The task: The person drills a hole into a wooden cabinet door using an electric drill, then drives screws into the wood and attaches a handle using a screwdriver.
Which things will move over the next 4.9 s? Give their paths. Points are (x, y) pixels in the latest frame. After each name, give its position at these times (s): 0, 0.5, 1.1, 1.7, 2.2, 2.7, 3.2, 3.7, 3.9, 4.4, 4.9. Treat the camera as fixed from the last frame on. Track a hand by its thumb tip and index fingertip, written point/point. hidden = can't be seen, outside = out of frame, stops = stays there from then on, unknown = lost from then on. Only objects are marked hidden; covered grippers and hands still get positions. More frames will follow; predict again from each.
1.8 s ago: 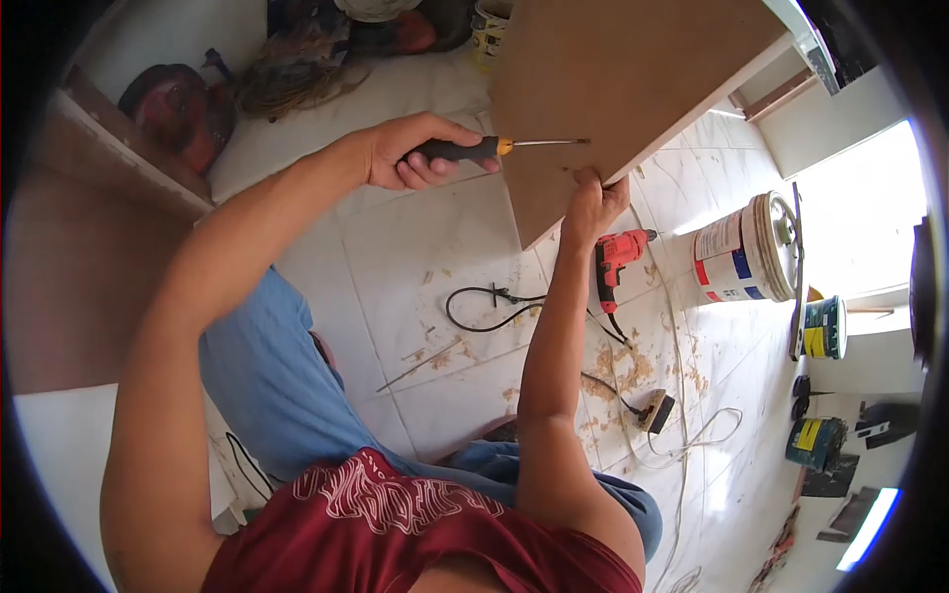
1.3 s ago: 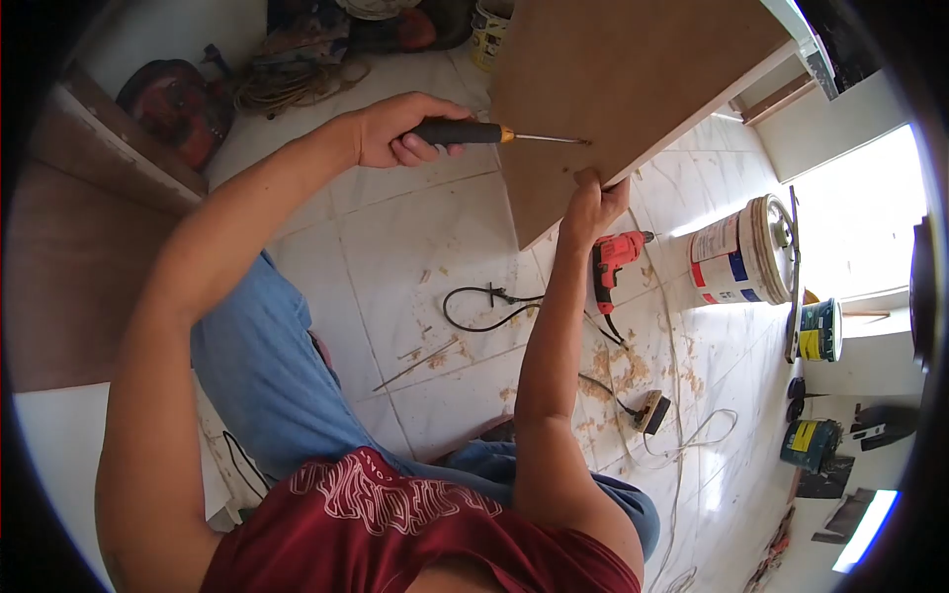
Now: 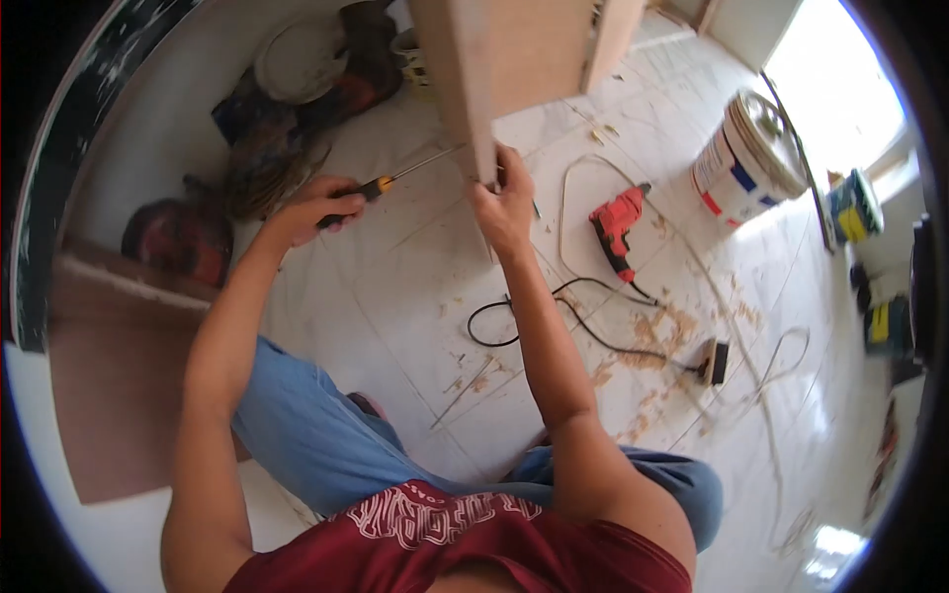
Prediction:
black and orange screwdriver: (378, 185) (362, 175) (383, 168) (391, 168) (347, 174) (346, 166) (361, 178) (376, 178) (375, 173) (356, 176) (353, 176)
wooden cabinet door: (463, 96) (485, 79) (454, 103) (466, 90) (447, 70) (470, 65) (496, 63) stops
cream and gold cabinet handle: hidden (516, 182) (516, 182) (516, 182) (516, 182) (516, 182) (508, 175) (509, 170) (514, 147) (487, 139) (485, 142)
left hand: (362, 204)/(368, 201) (363, 194)/(358, 165) (346, 161)/(369, 163) (366, 180)/(370, 156) (312, 163)/(329, 165) (315, 183)/(314, 138) (331, 180)/(341, 173) (344, 184)/(351, 175) (343, 179)/(350, 168) (330, 178)/(337, 168) (327, 179)/(335, 169)
right hand: (477, 183)/(483, 149) (464, 187)/(480, 143) (486, 181)/(490, 148) (496, 179)/(497, 152) (458, 197)/(464, 147) (482, 189)/(471, 151) (496, 197)/(501, 191) (504, 183)/(508, 179) (513, 156)/(516, 148) (496, 140)/(484, 140) (491, 143)/(478, 140)

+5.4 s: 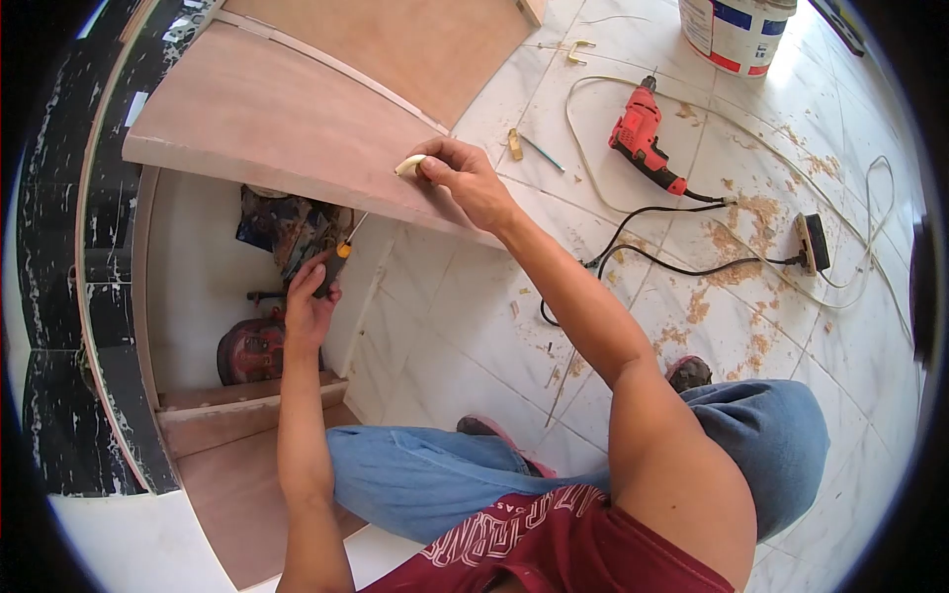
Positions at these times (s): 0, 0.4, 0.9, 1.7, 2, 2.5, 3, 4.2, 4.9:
cream and gold cabinet handle: (411, 165) (410, 165) (410, 163) (413, 163) (412, 159) (431, 185) (437, 177) (412, 174) (382, 123)
left hand: (320, 268)/(327, 253) (321, 266)/(328, 251) (320, 265)/(326, 252) (325, 263)/(334, 255) (330, 267)/(342, 269) stops
right hand: (422, 161)/(410, 163) (422, 162)/(410, 165) (423, 163)/(407, 160) (429, 161)/(409, 156) (426, 152)/(409, 149) (407, 148)/(405, 150) (422, 139)/(404, 155) (421, 156)/(403, 155) (412, 153)/(406, 137)

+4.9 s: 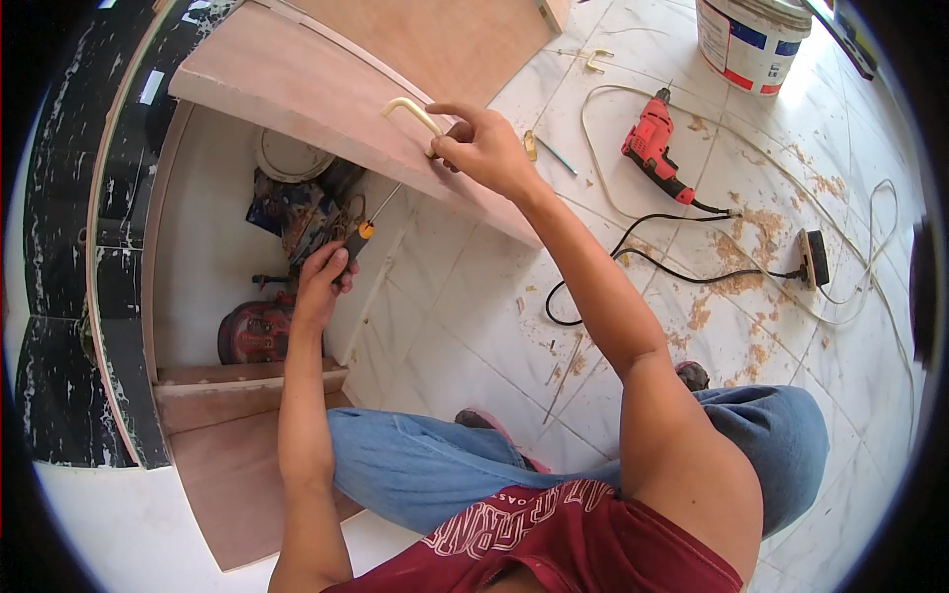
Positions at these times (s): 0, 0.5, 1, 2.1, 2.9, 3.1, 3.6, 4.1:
cream and gold cabinet handle: (411, 111) (430, 124) (438, 125) (432, 163) (417, 120) (424, 117) (442, 146) (441, 165)
right hand: (438, 142)/(432, 127) (439, 145)/(426, 133) (436, 148)/(429, 147) (444, 150)/(426, 141) (424, 135)/(437, 156) (426, 138)/(443, 147) (438, 142)/(442, 140) (430, 155)/(434, 155)

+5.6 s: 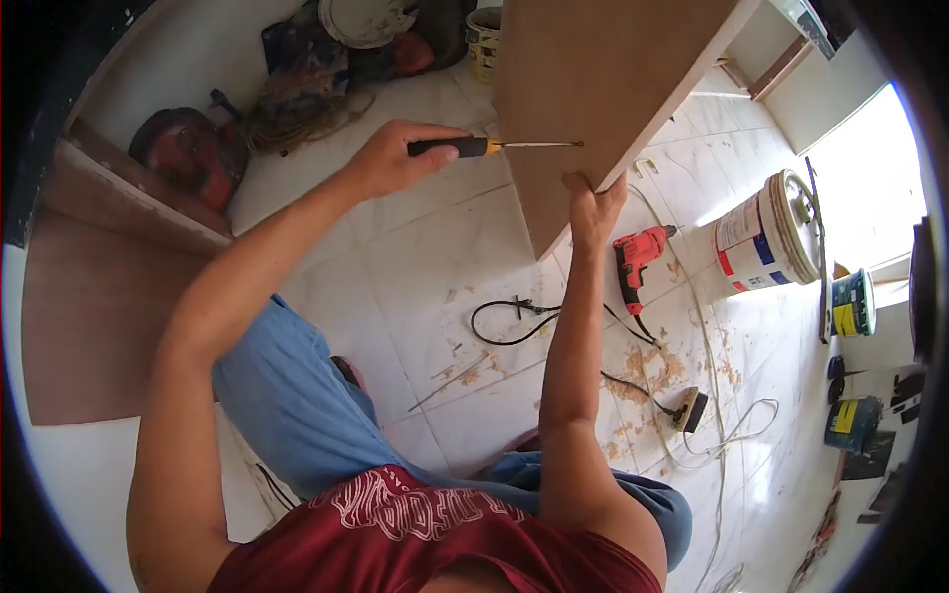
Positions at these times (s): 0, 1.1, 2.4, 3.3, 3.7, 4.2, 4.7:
black and orange screwdriver: (486, 147) (516, 149) (526, 149) (517, 145) (520, 157) (523, 154) (516, 150)
left hand: (455, 150)/(463, 142) (492, 160)/(509, 145) (503, 165)/(515, 148) (484, 141)/(508, 149) (508, 171)/(520, 143) (507, 171)/(515, 140) (499, 161)/(512, 154)
right hand: (577, 174)/(594, 145) (599, 168)/(608, 154) (606, 167)/(608, 159) (601, 168)/(608, 155) (608, 169)/(616, 150) (606, 170)/(613, 155) (600, 168)/(609, 155)

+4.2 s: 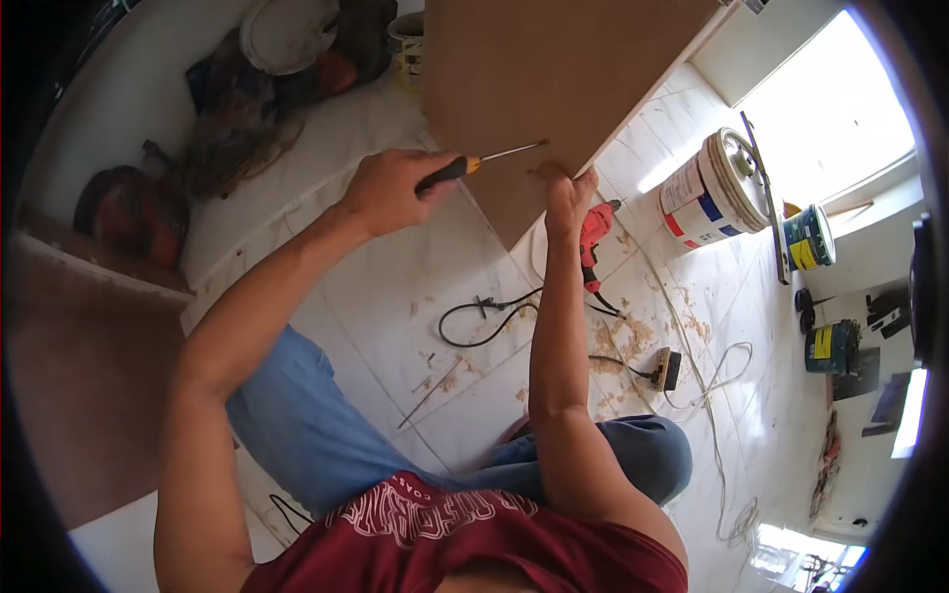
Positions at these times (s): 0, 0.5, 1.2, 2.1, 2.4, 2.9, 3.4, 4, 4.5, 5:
black and orange screwdriver: (466, 166) (457, 164) (453, 163) (451, 165) (425, 169) (391, 167) (391, 165) (417, 164) (467, 169) (469, 166)
wooden cabinet door: (546, 77) (550, 73) (544, 70) (545, 65) (513, 92) (487, 55) (491, 59) (520, 70) (541, 93) (550, 74)
cream and gold cabinet handle: hidden hidden hidden hidden hidden (514, 144) (515, 144) (539, 147) hidden hidden
left hand: (452, 186)/(456, 153) (444, 178)/(454, 167) (441, 177)/(452, 144) (421, 175)/(445, 157) (398, 172)/(414, 161) (375, 170)/(384, 156) (373, 168)/(385, 152) (399, 164)/(406, 154) (442, 176)/(457, 167) (443, 174)/(458, 159)
right hand: (547, 165)/(551, 149) (541, 166)/(547, 151) (540, 167)/(548, 151) (538, 167)/(548, 146) (541, 191)/(543, 134) (519, 173)/(516, 147) (520, 170)/(521, 148) (527, 194)/(545, 144) (541, 172)/(543, 153) (541, 169)/(546, 150)

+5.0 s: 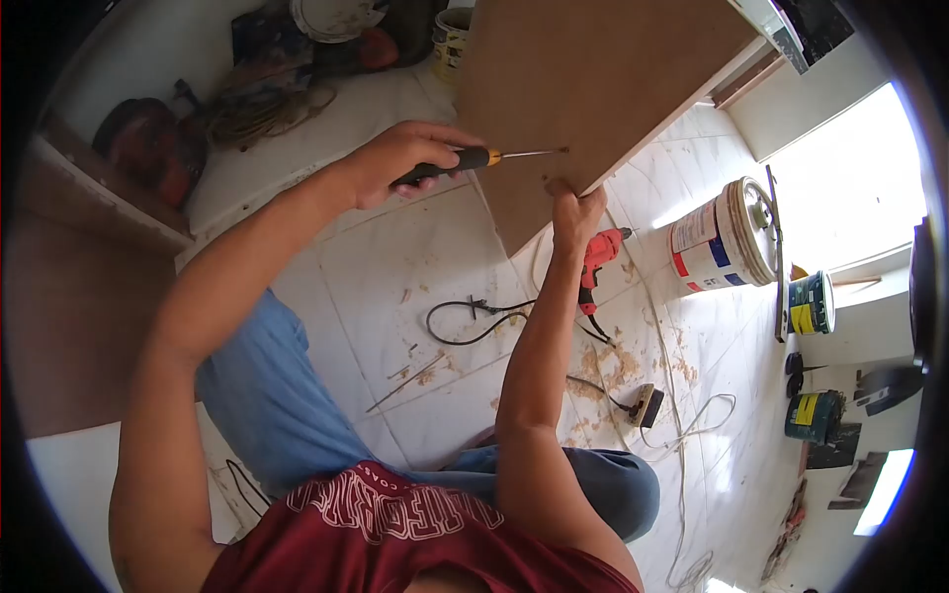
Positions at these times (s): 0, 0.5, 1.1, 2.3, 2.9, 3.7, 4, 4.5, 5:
black and orange screwdriver: (488, 157) (486, 151) (396, 147) (497, 159) (494, 152) (480, 150) (488, 150) (508, 149) (515, 155)
wooden cabinet door: (586, 86) (592, 84) (524, 57) (585, 91) (586, 77) (582, 74) (582, 77) (583, 120) (576, 119)
left hand: (460, 159)/(478, 149) (465, 169)/(474, 134) (383, 140)/(394, 146) (472, 169)/(489, 150) (471, 153)/(490, 137) (457, 148)/(476, 146) (469, 152)/(485, 147) (495, 159)/(500, 145) (500, 146)/(497, 167)
right hand: (559, 178)/(568, 160) (563, 182)/(569, 162) (509, 178)/(558, 152) (566, 174)/(572, 161) (565, 174)/(573, 159) (558, 174)/(568, 158) (569, 174)/(577, 161) (578, 169)/(589, 148) (583, 168)/(599, 144)

